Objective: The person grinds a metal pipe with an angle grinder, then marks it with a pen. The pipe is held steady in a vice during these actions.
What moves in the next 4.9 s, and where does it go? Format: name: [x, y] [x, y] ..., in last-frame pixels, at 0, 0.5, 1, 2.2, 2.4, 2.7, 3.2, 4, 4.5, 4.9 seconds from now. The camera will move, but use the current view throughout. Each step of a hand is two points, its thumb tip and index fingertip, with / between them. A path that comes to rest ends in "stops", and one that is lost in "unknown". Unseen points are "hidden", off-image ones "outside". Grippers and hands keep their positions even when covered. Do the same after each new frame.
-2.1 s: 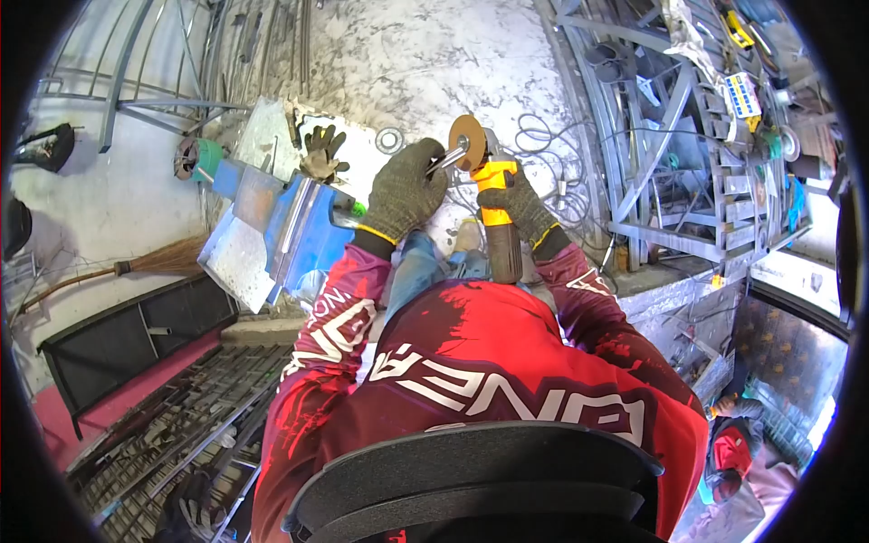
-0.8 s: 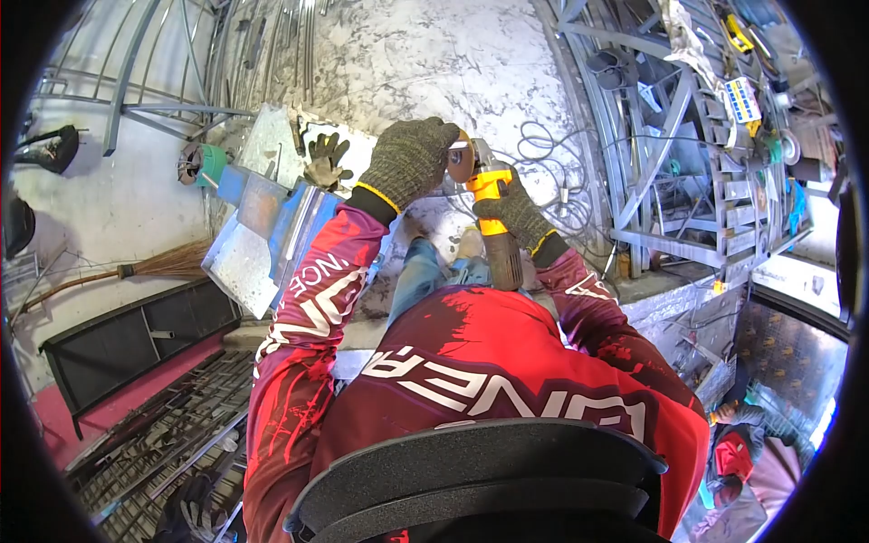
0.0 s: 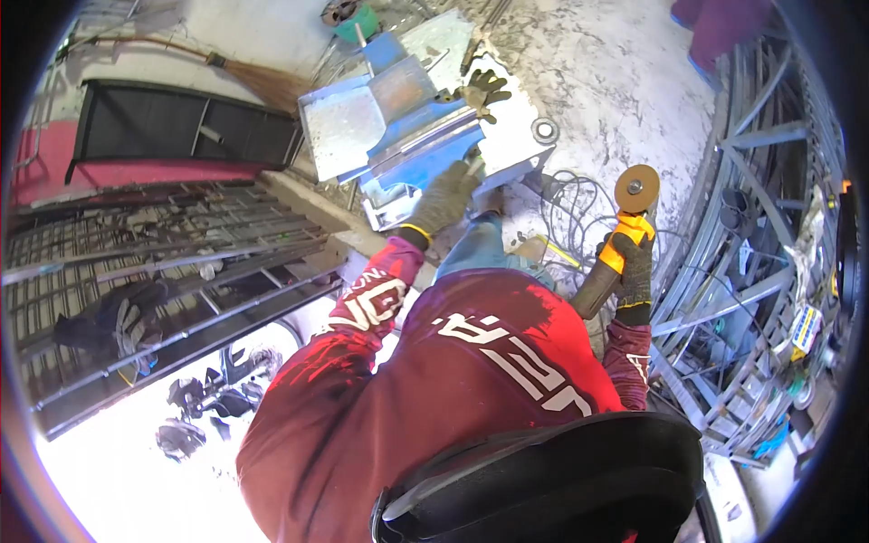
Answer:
yellow angle grinder: [621, 247] [602, 220] [589, 229] [580, 91] [563, 87] [552, 82] [509, 108] [506, 115] [510, 117] [481, 92]
short shiny metal pipe: [474, 166] [382, 130] [413, 80] [405, 91] stops
left hand: [477, 177]/[471, 175] [382, 139]/[382, 140] [408, 85]/[406, 80] [574, 190]/[579, 170] [579, 156]/[578, 149] [567, 131]/[551, 126] [456, 184]/[453, 182] [453, 189]/[450, 186] [441, 137]/[440, 123] [433, 134]/[429, 125]
right hand: [614, 237]/[623, 224] [592, 214]/[601, 201] [579, 218]/[589, 208] [603, 73]/[576, 77] [587, 74]/[561, 79] [539, 90]/[539, 85] [497, 117]/[504, 112] [492, 128]/[501, 122] [500, 132]/[515, 119] [498, 73]/[502, 60]

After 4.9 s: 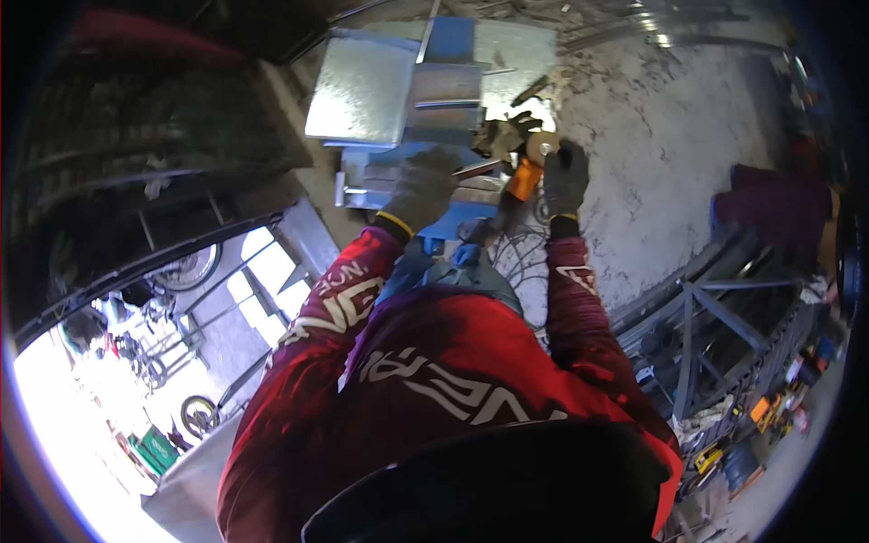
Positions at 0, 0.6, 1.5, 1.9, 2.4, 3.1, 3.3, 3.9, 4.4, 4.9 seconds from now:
short shiny metal pipe: [445, 105] [436, 99] [401, 184] [372, 185] [376, 183] [353, 174] [355, 177] [358, 182] [363, 187] [369, 183]
long shiny metal pipe: [463, 172] [368, 198] [381, 184] [347, 196] [350, 197] [345, 181] [342, 184] [339, 190] [345, 196] [346, 196]
left hand: [449, 183]/[450, 170] [358, 208]/[363, 196] [366, 202]/[375, 203] [348, 210]/[355, 213] [348, 212]/[366, 201] [342, 208]/[350, 209] [338, 210]/[348, 212] [333, 217]/[341, 224] [340, 220]/[341, 223] [341, 214]/[346, 225]
right hand: [550, 153]/[564, 142] [442, 103]/[449, 96] [387, 176]/[403, 160] [355, 175]/[369, 154] [374, 153]/[375, 151] [329, 159]/[349, 144] [331, 164]/[349, 148] [335, 168]/[353, 153] [341, 171]/[357, 160] [349, 167]/[359, 166]

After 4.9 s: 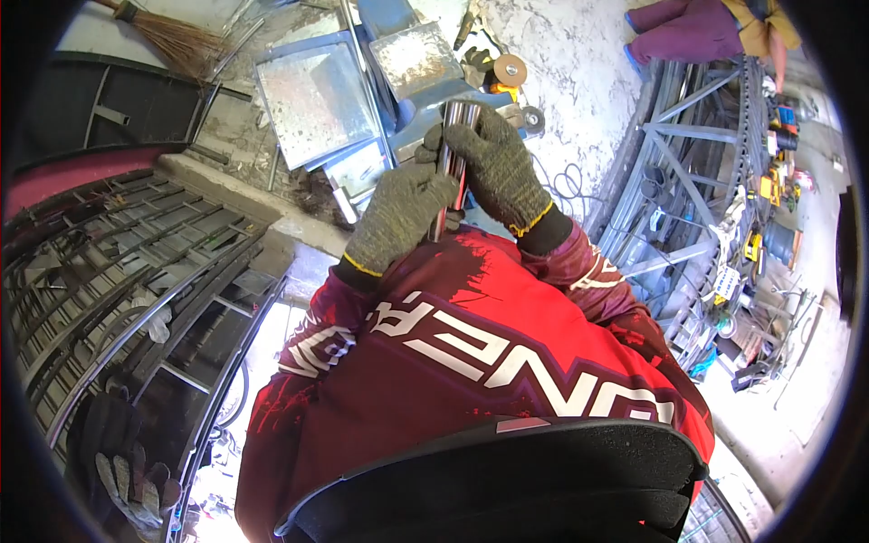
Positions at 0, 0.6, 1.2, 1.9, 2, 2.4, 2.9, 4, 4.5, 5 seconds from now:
short shiny metal pipe: [466, 140] [470, 137] [504, 157] [512, 152] [510, 153] [548, 157] [568, 121] [562, 132] stops
long shiny metal pipe: [445, 166] [452, 159] [486, 180] [492, 166] [491, 166] [530, 170] [555, 133] [550, 144] stops
white marker pen: hidden hidden hidden [372, 124] [393, 93] [429, 65] [442, 63] [408, 39] [403, 31] [382, 23]
left hand: [451, 185]/[449, 198] [453, 197]/[452, 204] [372, 168]/[370, 161] [369, 143]/[369, 140] [384, 112]/[383, 108] [418, 71]/[413, 68] [439, 66]/[429, 61] [412, 46]/[406, 50] [409, 41]/[403, 39] [401, 35]/[398, 37]
right hand: [448, 129]/[445, 130] [462, 119]/[452, 110] [504, 132]/[496, 126] [514, 123]/[505, 120] [510, 124]/[500, 121] [546, 134]/[536, 129] [564, 101]/[554, 104] [557, 111]/[548, 109] [554, 108]/[546, 110] [556, 105]/[544, 102]

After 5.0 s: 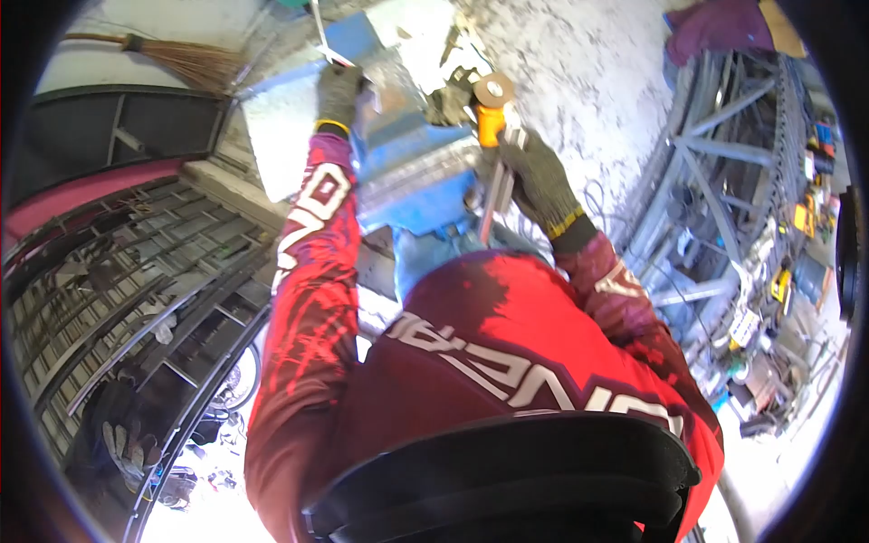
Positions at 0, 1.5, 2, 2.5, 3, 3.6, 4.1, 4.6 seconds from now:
short shiny metal pipe: [512, 168] [483, 144] stops
long shiny metal pipe: [496, 186] [465, 161] [459, 154] [463, 153] stops
white marker pen: [338, 58] [398, 179] [396, 178] [402, 175] [402, 173] [404, 170] [388, 169] [407, 173]
left hand: [359, 68]/[358, 70] [424, 192]/[425, 179] [423, 183]/[424, 176] [432, 182]/[421, 168] [430, 180]/[425, 168] [431, 178]/[428, 168] [420, 175]/[419, 167] [435, 182]/[428, 170]
right hand: [501, 144]/[494, 139] [463, 115]/[452, 115] [465, 104]/[453, 108] [468, 104]/[456, 106] stops

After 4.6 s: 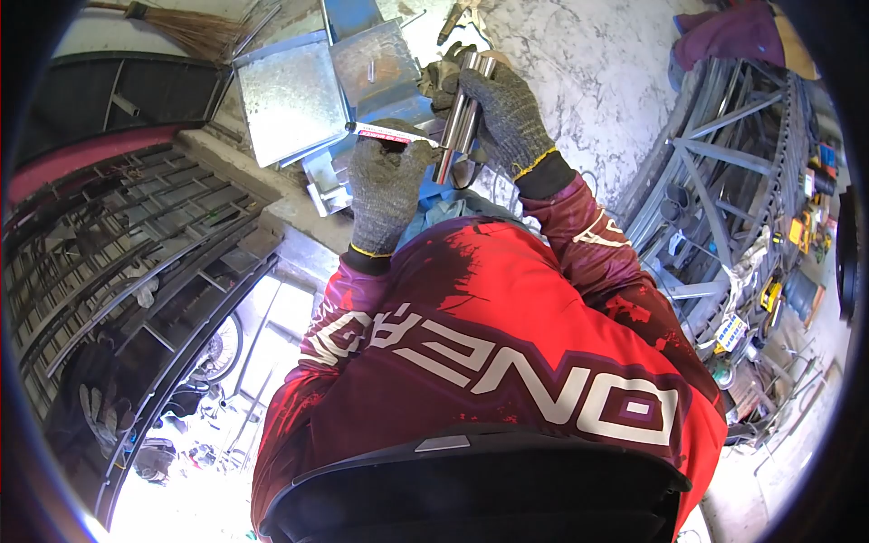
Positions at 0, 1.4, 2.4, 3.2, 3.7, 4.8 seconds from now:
short shiny metal pipe: [477, 106] [476, 114] [484, 158] [478, 152] [478, 141] [444, 107]
long shiny metal pipe: [456, 119] [457, 131] [467, 169] [462, 165] [461, 154] [386, 108]
white marker pen: [394, 136] [324, 128] [360, 21] [361, 61] [376, 44] [373, 60]
left hand: [421, 145]/[415, 133] [346, 129]/[342, 121] [371, 25]/[358, 37] [370, 57]/[364, 69] [375, 55]/[368, 56] [354, 150]/[361, 153]
right hand: [467, 71]/[455, 71] [461, 84]/[454, 79] [470, 133]/[467, 126] [466, 131]/[463, 124] [471, 111]/[466, 108] [441, 59]/[431, 56]

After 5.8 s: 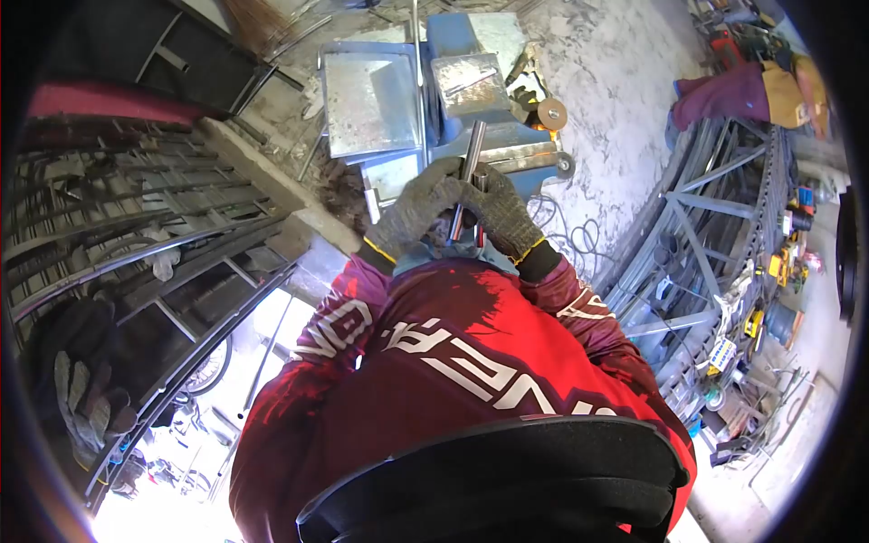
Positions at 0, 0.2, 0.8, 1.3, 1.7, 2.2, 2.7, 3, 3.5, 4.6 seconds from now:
yellow angle grinder: [546, 118] [546, 118] [546, 118] [546, 118] [546, 118] [546, 118] [546, 138] [569, 147] [699, 242] [674, 238]
short shiny metal pipe: [481, 208] [456, 203] [404, 201] [393, 171] hidden hidden hidden hidden hidden hidden
long shiny metal pipe: [466, 181] [444, 191] [344, 191] [342, 238] [419, 169] [525, 157] stops
left hand: [460, 180]/[467, 178] [444, 197]/[447, 187] [341, 200]/[339, 196] [344, 244]/[345, 237] [418, 183]/[414, 173] [527, 163]/[525, 148] [535, 165]/[534, 148] [565, 162]/[564, 134] [643, 283]/[635, 268] [642, 283]/[634, 275]
right hand: [451, 190]/[450, 186] [432, 198]/[437, 189] [384, 191]/[385, 178] [387, 188]/[394, 182] [544, 165]/[546, 155] [570, 155]/[567, 151] [522, 137]/[533, 152] [552, 151]/[551, 149] [688, 241]/[675, 209] [665, 228]/[653, 209]

